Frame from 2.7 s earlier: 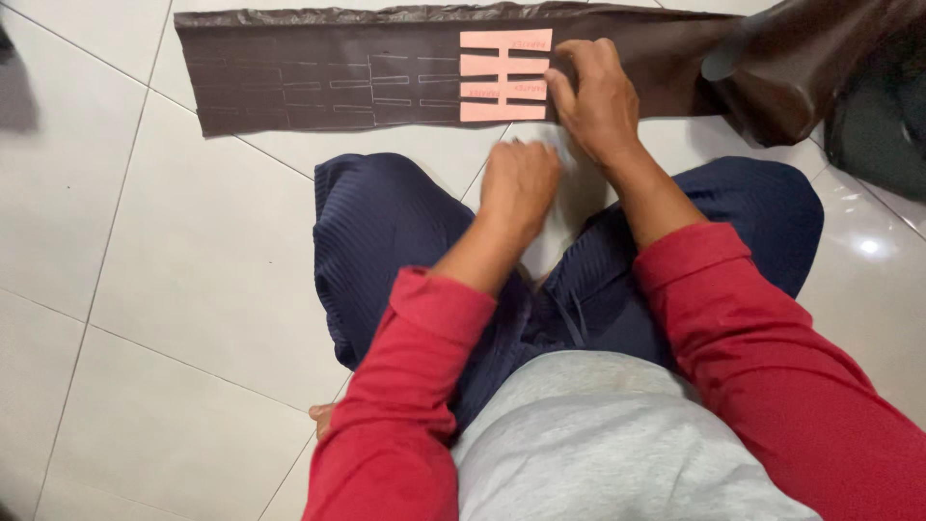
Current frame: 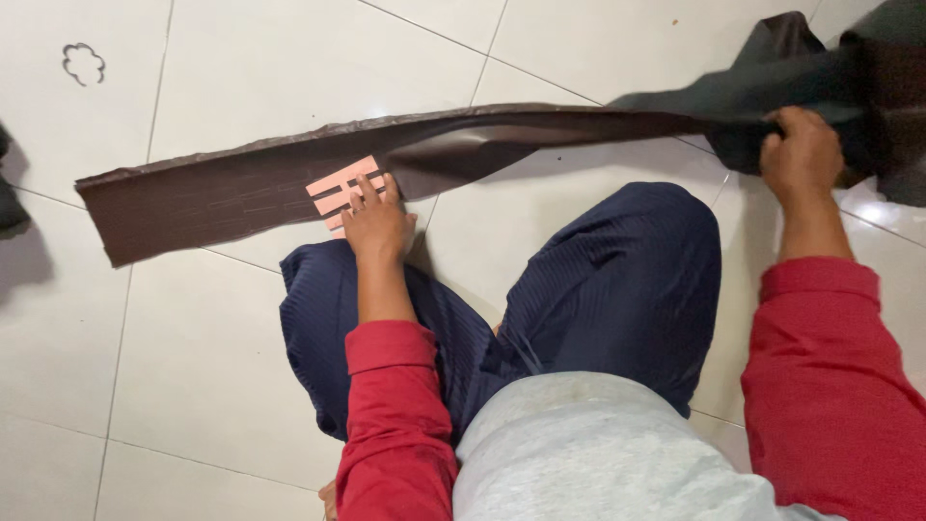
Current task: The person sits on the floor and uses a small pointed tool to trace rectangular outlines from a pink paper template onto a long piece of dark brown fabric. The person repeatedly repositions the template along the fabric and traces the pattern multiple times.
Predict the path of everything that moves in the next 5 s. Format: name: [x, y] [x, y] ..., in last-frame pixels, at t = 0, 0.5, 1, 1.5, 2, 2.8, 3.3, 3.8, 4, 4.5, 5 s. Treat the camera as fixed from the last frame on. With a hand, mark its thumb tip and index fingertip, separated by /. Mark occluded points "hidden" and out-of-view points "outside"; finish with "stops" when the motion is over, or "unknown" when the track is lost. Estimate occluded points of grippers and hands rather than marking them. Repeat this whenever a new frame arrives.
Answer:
pink slotted paper template: [349, 194] [384, 185] [404, 182] [411, 165] [544, 109] [471, 142] [466, 146] [478, 149] stops
long dark brown fabric strip: [470, 146] [495, 126] [504, 116] [514, 128] stops
small pointed tracing tool: hidden hidden [764, 105] [512, 158] hidden hidden hidden hidden hidden hidden hidden
left hand: [416, 217]/[385, 172] [448, 218]/[420, 162] [470, 191]/[431, 146] [436, 178]/[417, 172] [443, 170]/[390, 140] [535, 260]/[491, 221] [513, 230]/[467, 183] [516, 234]/[470, 188] stops
right hand: [774, 136]/[777, 115] [729, 41]/outside [648, 111]/[681, 51] [447, 182]/[425, 138] [565, 114]/[562, 94] [483, 112]/[481, 100] [476, 117]/[476, 105] [488, 120]/[487, 109] [486, 121]/[484, 109] [486, 122]/[485, 111] [491, 119]/[489, 103]

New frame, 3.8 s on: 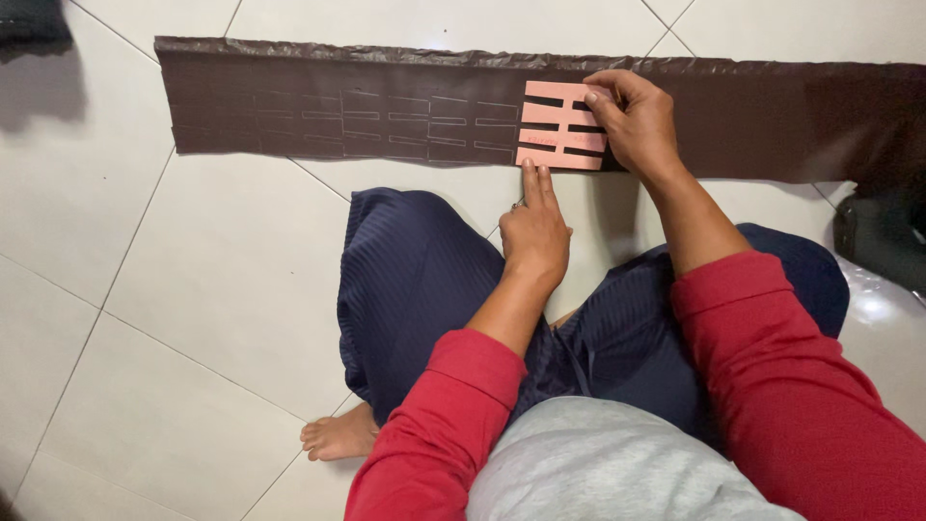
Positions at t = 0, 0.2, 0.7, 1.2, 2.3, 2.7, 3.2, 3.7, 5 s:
left hand: [569, 231]/[537, 166] [570, 233]/[539, 167] [568, 233]/[539, 169] [566, 232]/[539, 170] [565, 236]/[540, 173] [567, 237]/[542, 173] [567, 235]/[544, 170] [552, 229]/[579, 163] [565, 228]/[563, 179]
right hand: [589, 97]/[591, 83] [586, 96]/[588, 83] [586, 99]/[588, 85] [592, 97]/[597, 78] [606, 107]/[610, 88] [608, 107]/[614, 88] [609, 108]/[615, 89] [614, 99]/[623, 90] [550, 158]/[548, 155]

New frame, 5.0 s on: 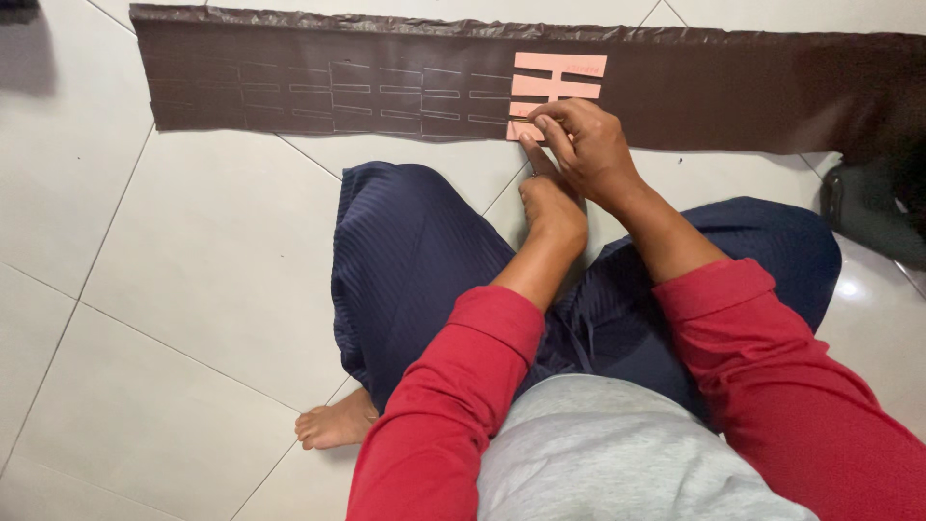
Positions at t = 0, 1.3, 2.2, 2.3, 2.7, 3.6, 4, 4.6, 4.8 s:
small pointed tracing tool: [531, 120] [529, 116] [542, 99] [536, 98] [535, 102] [534, 95] [535, 89] [537, 72] [547, 75]
left hand: [560, 198]/[555, 148] [563, 190]/[550, 156] [558, 202]/[565, 147] [557, 201]/[561, 149] [557, 198]/[562, 151] [558, 201]/[559, 144] [562, 200]/[562, 140] [562, 201]/[562, 136] [563, 198]/[571, 134]
right hand: [543, 120]/[540, 117] [537, 111]/[538, 105] [554, 98]/[553, 95] [548, 97]/[547, 93] [545, 98]/[545, 95] [543, 89]/[543, 87] [546, 78]/[546, 77] [548, 71]/[547, 68] [559, 71]/[558, 70]

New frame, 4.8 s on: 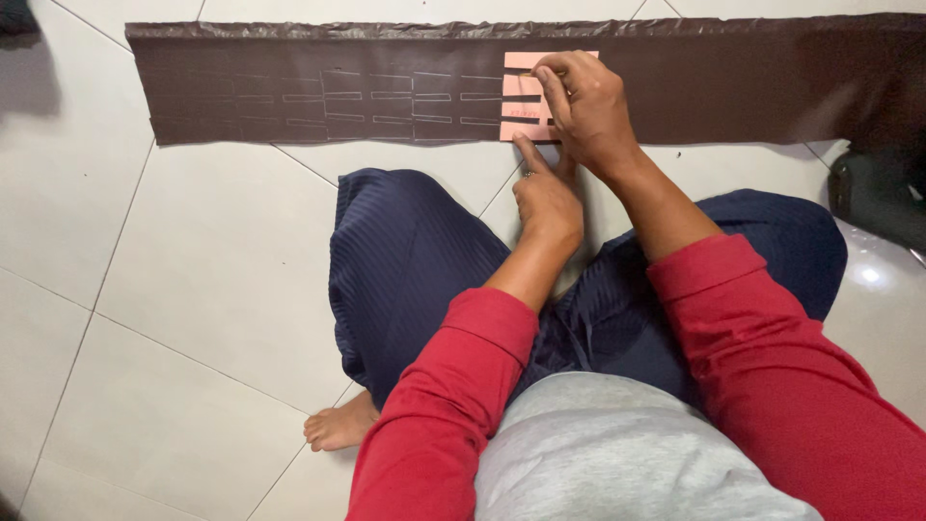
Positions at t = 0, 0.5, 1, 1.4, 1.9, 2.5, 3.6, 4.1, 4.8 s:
small pointed tracing tool: [531, 75] [572, 74] [578, 78] [608, 80] [610, 80] [609, 92] [598, 102] [611, 104] [605, 122]
right hand: [542, 71]/[542, 69] [580, 64]/[581, 65] [591, 70]/[593, 68] [620, 70]/[619, 73] [621, 71]/[622, 75] [616, 82]/[616, 84] [605, 100]/[608, 99] [620, 97]/[622, 97] [611, 114]/[614, 114]

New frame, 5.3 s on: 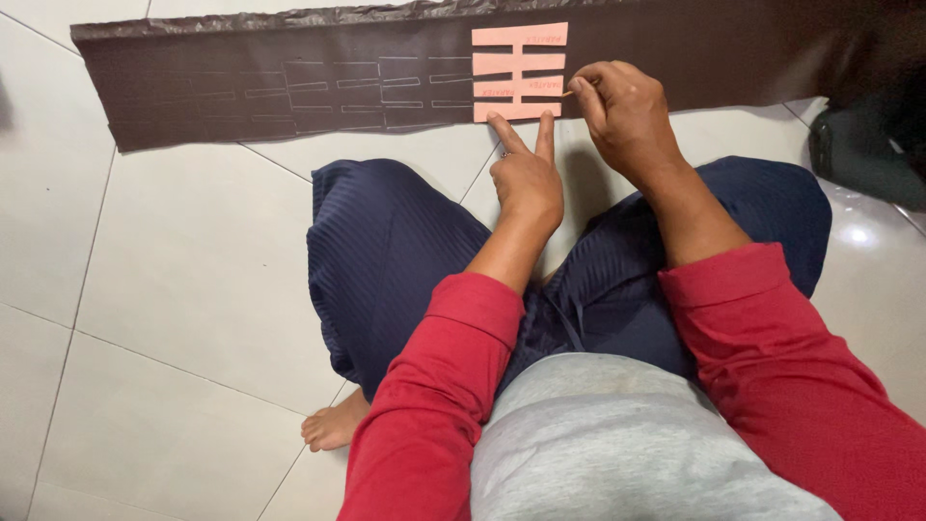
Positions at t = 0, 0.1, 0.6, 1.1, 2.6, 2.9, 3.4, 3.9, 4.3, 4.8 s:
small pointed tracing tool: [570, 93] [563, 92] [533, 98] [571, 97] [574, 114] [571, 114] [570, 113] [497, 123] [585, 76] hidden
left hand: [526, 187]/[536, 106] [528, 189]/[535, 108] [532, 181]/[535, 106] [529, 180]/[535, 104] [512, 92]/[505, 96] [516, 95]/[512, 94] [512, 100]/[513, 99] [503, 96]/[507, 98] [509, 95]/[517, 96] [473, 126]/[430, 50]
right hand: [575, 82]/[579, 82] [568, 82]/[572, 82] [543, 96]/[545, 95] [579, 89]/[581, 89] [582, 109]/[580, 106] [580, 109]/[579, 105] [577, 107]/[576, 104] [510, 123]/[509, 113] [590, 63]/[581, 67] [539, 86]/[568, 25]

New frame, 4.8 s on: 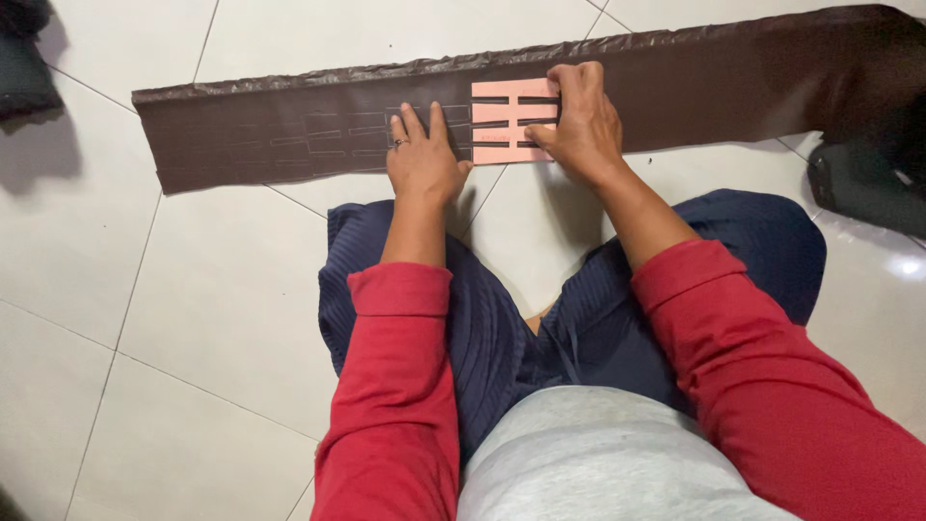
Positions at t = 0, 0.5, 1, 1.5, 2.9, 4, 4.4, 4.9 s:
pink slotted paper template: [514, 120] [607, 101] [532, 121] stops
long dark brown fabric strip: [557, 101] [535, 114] [503, 113] stops
small pointed tracing tool: hidden hidden hidden hidden hidden hidden [563, 104] [499, 150]
left hand: [472, 167]/[431, 101] [426, 165]/[396, 127] [565, 265]/[532, 203] [556, 228]/[522, 162] [529, 223]/[510, 168] [523, 194]/[511, 138] [528, 212]/[542, 153] [544, 219]/[537, 209]
right hand: [531, 131]/[554, 77] [644, 77]/[660, 56] [561, 91]/[574, 71] [563, 92]/[577, 75] [560, 94]/[574, 74] [567, 86]/[580, 66] [590, 70]/[572, 91] [509, 145]/[507, 143]

